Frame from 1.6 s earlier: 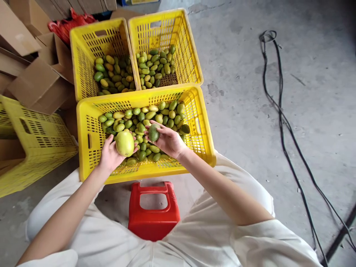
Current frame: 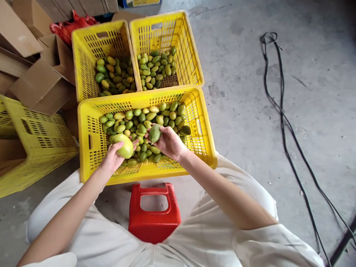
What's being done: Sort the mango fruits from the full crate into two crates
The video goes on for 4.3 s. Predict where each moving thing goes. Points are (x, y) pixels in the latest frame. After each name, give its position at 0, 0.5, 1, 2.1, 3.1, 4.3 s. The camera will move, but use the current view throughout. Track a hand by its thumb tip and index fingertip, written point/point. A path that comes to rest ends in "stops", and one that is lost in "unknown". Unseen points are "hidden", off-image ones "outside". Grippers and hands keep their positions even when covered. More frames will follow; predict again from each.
small dark green mango: (155, 133) (161, 138) (161, 139) (160, 137) (162, 141) (157, 136)
left hand: (126, 140)/(125, 137) (123, 138)/(127, 134) (124, 140)/(125, 139) (125, 143)/(127, 132) (120, 139)/(123, 137) (119, 138)/(123, 136)
right hand: (156, 125)/(154, 127) (151, 131)/(153, 128) (152, 127)/(157, 132) (148, 137)/(152, 131) (153, 128)/(152, 131) (152, 128)/(151, 126)

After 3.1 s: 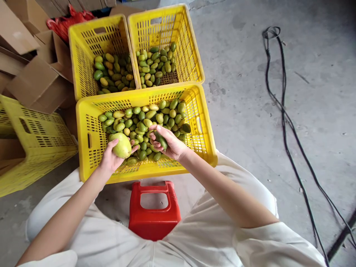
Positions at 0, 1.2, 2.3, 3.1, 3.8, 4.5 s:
large yellow-green mango: (121, 145) (121, 147) (124, 146) (120, 144) (130, 144) (121, 145)
small dark green mango: (161, 139) (156, 134) (159, 134) (161, 136) (159, 137) (150, 134)
left hand: (119, 138)/(122, 135) (117, 136)/(122, 135) (127, 142)/(129, 136) (118, 134)/(122, 133) (125, 139)/(130, 130) (122, 137)/(122, 136)
right hand: (152, 126)/(151, 129) (151, 126)/(150, 124) (149, 134)/(150, 128) (150, 129)/(156, 129) (149, 129)/(152, 130) (148, 132)/(149, 124)

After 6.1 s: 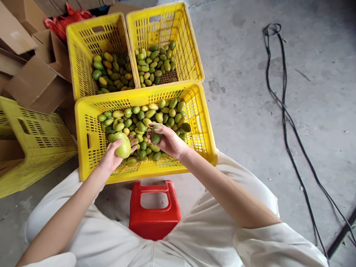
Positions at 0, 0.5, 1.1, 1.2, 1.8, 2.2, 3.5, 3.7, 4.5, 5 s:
small dark green mango: (156, 134) (152, 131) (161, 131) (162, 134) (163, 133) (160, 133) (157, 128) (156, 130) (164, 142) (170, 95)
left hand: (123, 138)/(124, 136) (122, 134)/(127, 133) (112, 128)/(116, 131) (111, 128)/(117, 130) (113, 134)/(119, 133) (110, 128)/(117, 133) (116, 138)/(127, 133) (116, 133)/(123, 134) (113, 137)/(119, 138) (111, 138)/(114, 140)
right hand: (151, 130)/(150, 125) (149, 127)/(156, 128) (156, 117)/(154, 125) (157, 121)/(152, 124) (154, 118)/(159, 127) (152, 120)/(160, 124) (154, 117)/(153, 122) (154, 120)/(155, 118) (158, 135)/(160, 133) (176, 93)/(166, 92)

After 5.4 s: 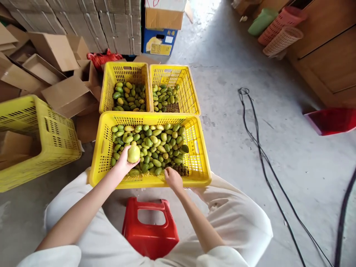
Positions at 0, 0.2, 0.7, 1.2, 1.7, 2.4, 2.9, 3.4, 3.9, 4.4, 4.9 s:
large yellow-green mango: (133, 154) (131, 150) (121, 125) hidden hidden hidden hidden hidden hidden hidden hidden
yellow mango: (129, 128) (129, 128) (129, 128) (129, 128) (129, 127) (128, 135) (130, 165) (128, 169) (129, 165) (138, 158) (146, 167)
left hand: (131, 145)/(133, 146) (129, 145)/(129, 145) (119, 117)/(117, 120) (132, 117)/(131, 117) (137, 131)/(137, 128) (134, 136)/(133, 135) (134, 164)/(133, 164) (134, 167)/(132, 166) (134, 163)/(129, 158) (134, 151)/(137, 152) (146, 165)/(147, 160)
right hand: (165, 168)/(164, 172) (167, 171)/(166, 176) (166, 171)/(165, 176) (167, 172)/(165, 178) (165, 174)/(164, 179) (162, 173)/(162, 176) (165, 167)/(168, 164) unknown

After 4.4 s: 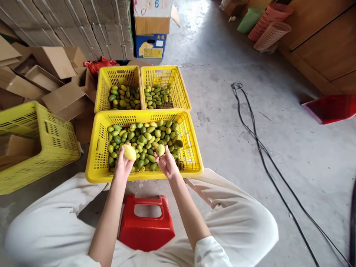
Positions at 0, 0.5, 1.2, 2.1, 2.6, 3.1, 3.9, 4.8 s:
yellow mango: (130, 152) (136, 159) (132, 153) (128, 154) (130, 157) (132, 150) (138, 157) (133, 139)
small pale green mango: (161, 150) (161, 150) (164, 148) (163, 152) (169, 146) (167, 143) (165, 144) (172, 133)
left hand: (123, 144)/(128, 146) (134, 155)/(136, 152) (126, 148)/(130, 144) (120, 147)/(127, 146) (123, 150)/(131, 147) (124, 146)/(131, 144) (134, 151)/(138, 147) (127, 132)/(130, 129)
right hand: (162, 143)/(158, 147) (162, 149)/(160, 146) (166, 144)/(164, 143) (164, 145)/(163, 144) (171, 141)/(165, 137) (167, 140)/(166, 135) (166, 142)/(166, 137) (174, 128)/(172, 128)

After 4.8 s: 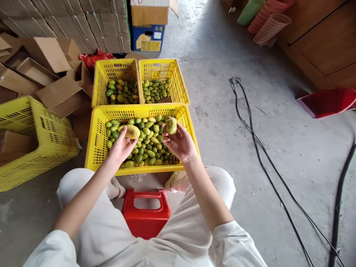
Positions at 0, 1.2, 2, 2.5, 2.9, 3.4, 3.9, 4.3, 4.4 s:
yellow mango: (132, 132) (133, 122) (129, 125) (131, 126) (130, 122) (127, 128) (135, 125) stops
small pale green mango: (171, 125) (161, 117) (166, 120) (165, 122) (161, 120) (165, 119) (165, 118) (162, 119) (162, 119)
left hand: (126, 126)/(128, 123) (130, 113)/(132, 113) (128, 109)/(131, 118) (128, 117)/(133, 119) (129, 112)/(130, 119) (126, 116)/(126, 122) (138, 120)/(136, 121) (135, 118)/(136, 120) (133, 116)/(133, 121)
right hand: (173, 120)/(171, 121) (160, 111)/(161, 114) (163, 106)/(160, 117) (163, 117)/(158, 116) (158, 117)/(158, 116) (162, 109)/(162, 116) (165, 109)/(163, 116) (160, 110)/(162, 115) (159, 112)/(162, 116)

